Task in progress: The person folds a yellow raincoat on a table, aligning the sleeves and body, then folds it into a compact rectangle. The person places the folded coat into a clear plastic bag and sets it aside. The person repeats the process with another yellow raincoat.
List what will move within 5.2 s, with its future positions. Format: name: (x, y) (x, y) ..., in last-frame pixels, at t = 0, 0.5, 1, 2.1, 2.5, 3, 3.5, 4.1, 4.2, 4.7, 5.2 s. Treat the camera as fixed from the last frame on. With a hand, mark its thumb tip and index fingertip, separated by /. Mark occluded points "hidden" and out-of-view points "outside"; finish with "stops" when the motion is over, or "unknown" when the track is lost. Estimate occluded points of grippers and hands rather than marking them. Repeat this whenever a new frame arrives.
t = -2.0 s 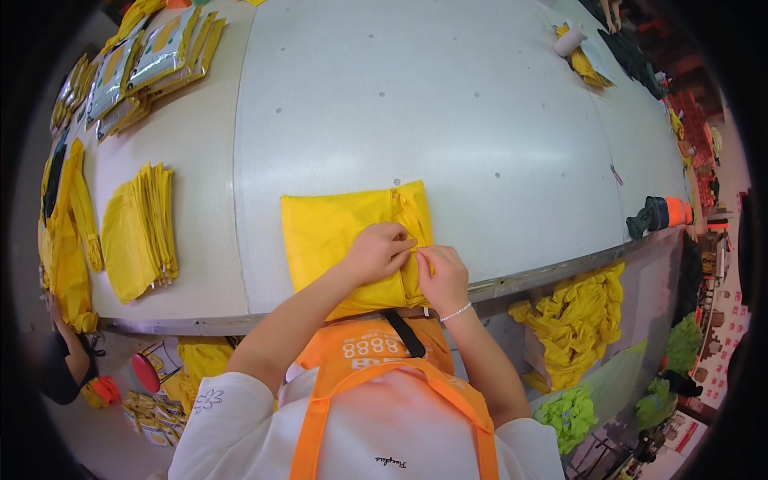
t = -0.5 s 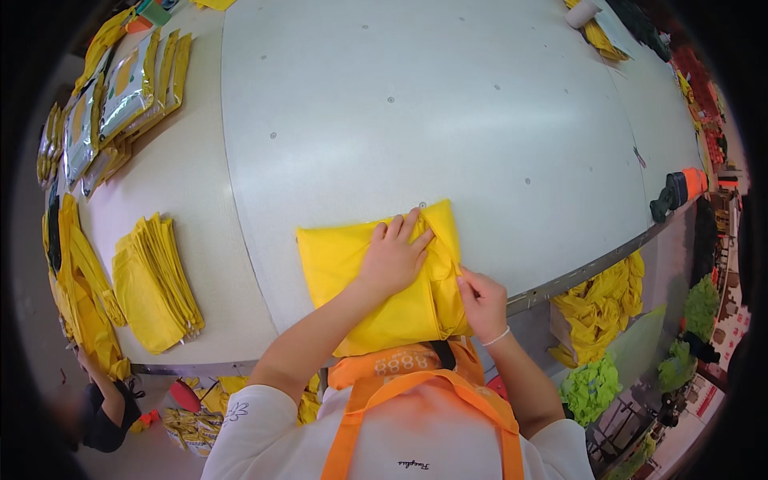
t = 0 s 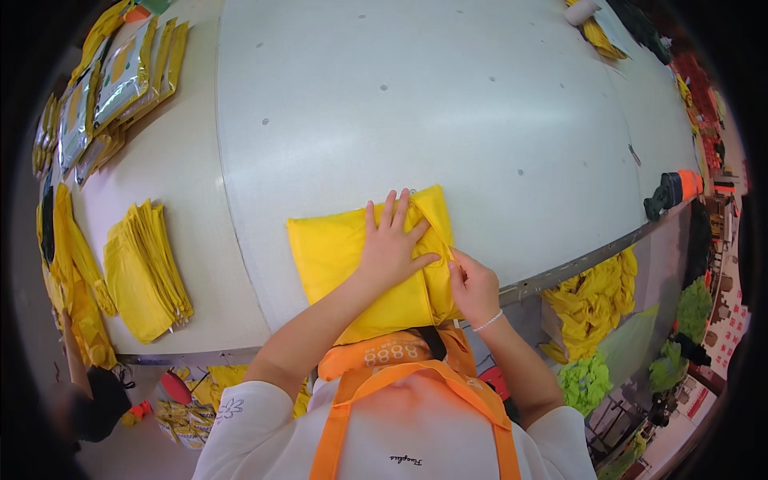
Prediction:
yellow raincoat packed in printed plastic bag: (372, 266) (364, 264) (371, 263) (371, 259) (373, 261) (372, 261) (374, 258) (400, 262) (393, 256) (375, 230) (163, 85)
left hand: (435, 253)/(424, 222) (400, 229)/(391, 192) (402, 217)/(386, 186) (385, 179)/(378, 184) (412, 208)/(383, 193) (411, 205)/(382, 193) (403, 192)/(375, 192) (408, 273)/(388, 231) (386, 260)/(360, 220) (346, 272)/(315, 252) (225, 290)/(217, 282)
right hand: (454, 266)/(449, 254) (432, 256)/(427, 243) (416, 226)/(414, 214) (433, 257)/(428, 250) (443, 290)/(439, 285) (447, 315)/(442, 309) (446, 307)/(445, 305) (456, 242)/(467, 218) (423, 245)/(454, 208) (430, 281)/(434, 264) (159, 53)/(161, 52)

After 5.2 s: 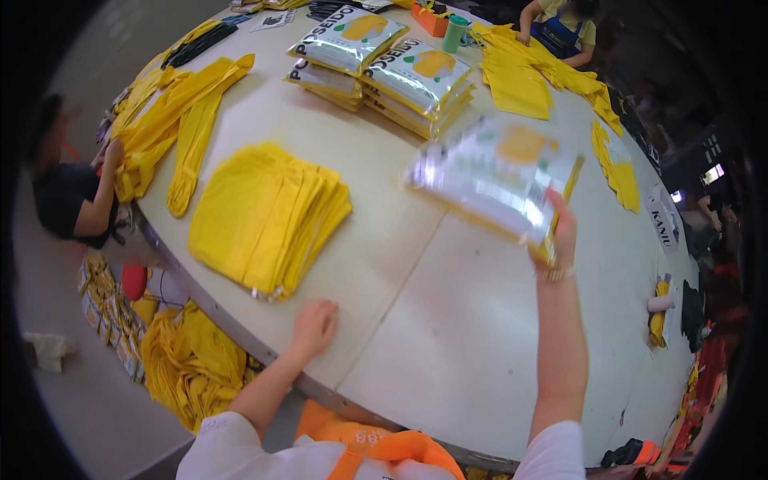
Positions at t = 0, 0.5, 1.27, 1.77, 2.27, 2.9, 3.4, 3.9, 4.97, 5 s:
yellow raincoat packed in printed plastic bag: (498, 180) (411, 60) stops
left hand: (334, 319)/(335, 307) (331, 343)/(338, 335) (393, 350)/(399, 344) (511, 468)/(532, 454) (561, 478)/(577, 466) (557, 472)/(573, 465) (560, 475)/(575, 466) outside outside outside
right hand: (547, 190)/(532, 173) (433, 75)/(447, 77) (465, 439)/(464, 434) outside outside outside outside outside outside outside

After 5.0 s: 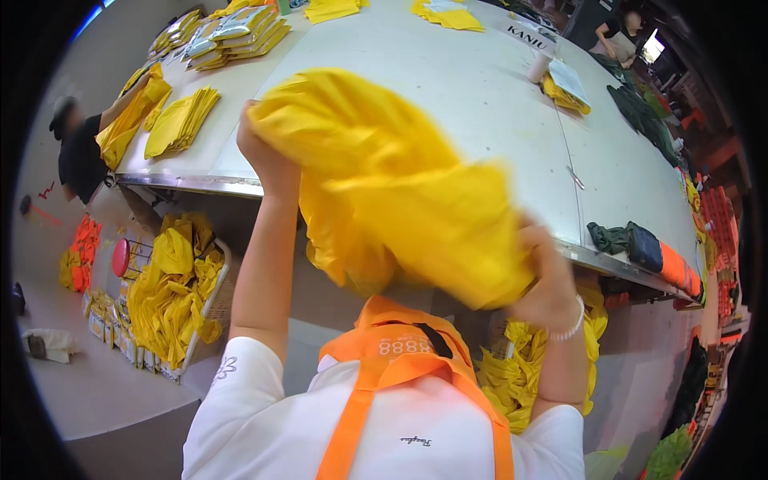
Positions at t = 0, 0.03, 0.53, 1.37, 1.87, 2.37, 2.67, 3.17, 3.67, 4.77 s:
yellow hooded raincoat: (384, 192) (379, 201) (434, 217) (346, 271) (459, 284) (483, 173) (391, 101) (405, 151) (405, 164) (405, 164)
left hand: (298, 110)/(285, 113) (305, 108)/(293, 112) (405, 139)/(371, 144) (350, 121)/(349, 104) (382, 204)/(388, 191) (279, 140)/(289, 132) outside (353, 48)/(343, 50) (366, 65)/(361, 68) (404, 94)/(401, 92)
right hand: (482, 287)/(511, 249) (479, 308)/(496, 242) (523, 193)/(518, 189) (451, 248)/(432, 220) (671, 211)/(679, 195) (644, 78)/(658, 47) (638, 44)/(638, 25) (491, 77)/(495, 76) (454, 93)/(455, 88) (584, 195)/(586, 193)

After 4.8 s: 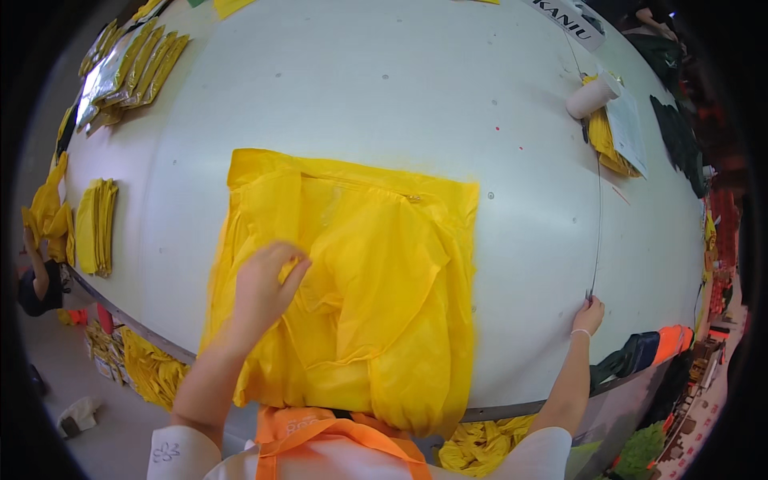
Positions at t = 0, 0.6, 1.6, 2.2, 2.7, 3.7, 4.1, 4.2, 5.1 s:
yellow hooded raincoat: (348, 288) (347, 285) (332, 276) (334, 281) (320, 300) (327, 304) (337, 298) stops
pink thread snips: (589, 298) (394, 187) (344, 196) (548, 277) (539, 289) stops
left hand: (307, 263)/(301, 256) (345, 194)/(340, 193) (334, 187)/(331, 185) (247, 337)/(244, 350) (317, 369)/(319, 384) (258, 291)/(257, 281) (347, 311)/(342, 295) (343, 309)/(337, 298) (265, 233)/(236, 203)
right hand: (588, 302)/(592, 296) (403, 198)/(402, 191) (352, 202)/(358, 200) (545, 275)/(556, 268) (320, 329)/(325, 334) (457, 282)/(457, 282) (440, 270)/(441, 272) (447, 266)/(448, 267) (322, 358)/(320, 325)

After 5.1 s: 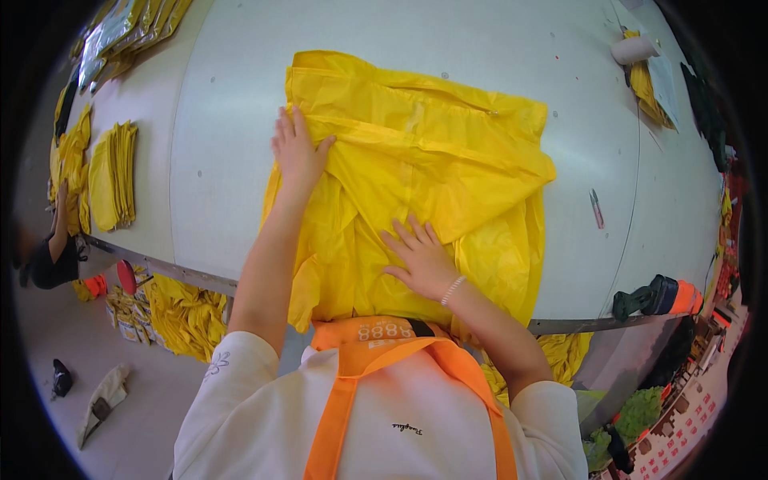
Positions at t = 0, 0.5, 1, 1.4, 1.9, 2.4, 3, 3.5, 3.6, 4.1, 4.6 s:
left hand: (329, 136)/(297, 105) (415, 257)/(427, 226) (304, 130)/(290, 120) (414, 170)/(434, 152) (422, 181)/(431, 162) (407, 198)/(414, 176) (407, 172)/(408, 159) (410, 150)/(413, 139) (413, 158)/(416, 146) (420, 137)/(423, 127) (415, 142)/(421, 128)
right hand: (394, 265)/(393, 229) (558, 153)/(562, 146) (515, 160)/(527, 146) (429, 184)/(420, 164) (435, 232)/(420, 204) (433, 170)/(443, 162) (422, 163)/(424, 157) (425, 149)/(428, 150) (427, 144)/(430, 144) (434, 128)/(435, 119) (443, 98)/(441, 92)

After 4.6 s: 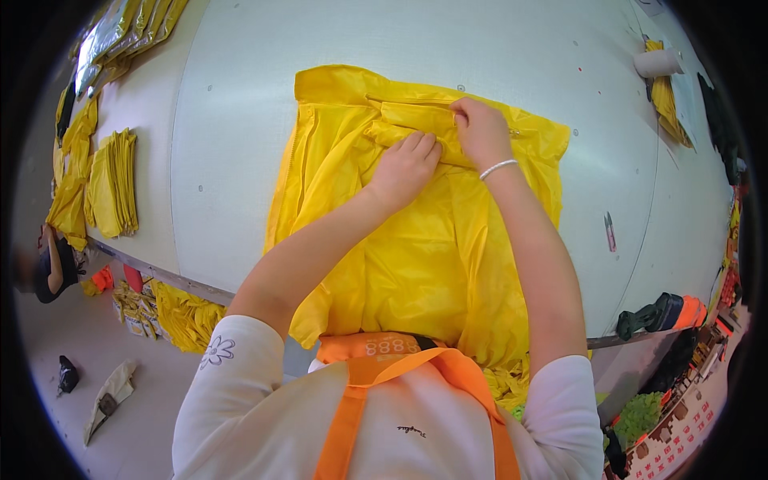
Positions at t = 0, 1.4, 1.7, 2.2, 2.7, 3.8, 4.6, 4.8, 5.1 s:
yellow hooded raincoat: (418, 214) (413, 204) (417, 204) (419, 205) (431, 214) (447, 220) (431, 217) (420, 234) (377, 279)
pink thread snips: (610, 232) (610, 232) (610, 232) (610, 232) (610, 232) (610, 232) (555, 184) (471, 163) (340, 147)
left hand: (429, 162)/(436, 148) (389, 79)/(390, 76) (395, 83)/(396, 79) (475, 139)/(485, 104) (496, 140)/(507, 113) (396, 93)/(387, 86) (361, 130)/(345, 125) (368, 134)/(360, 119) (331, 172)/(342, 145)
right hand: (459, 114)/(457, 106) (457, 121)/(465, 121) (456, 111)/(464, 110) (489, 119)/(497, 95) (518, 128)/(521, 121) (547, 141)/(550, 137) (546, 193)/(551, 187) (461, 164)/(471, 151) (338, 139)/(335, 122)

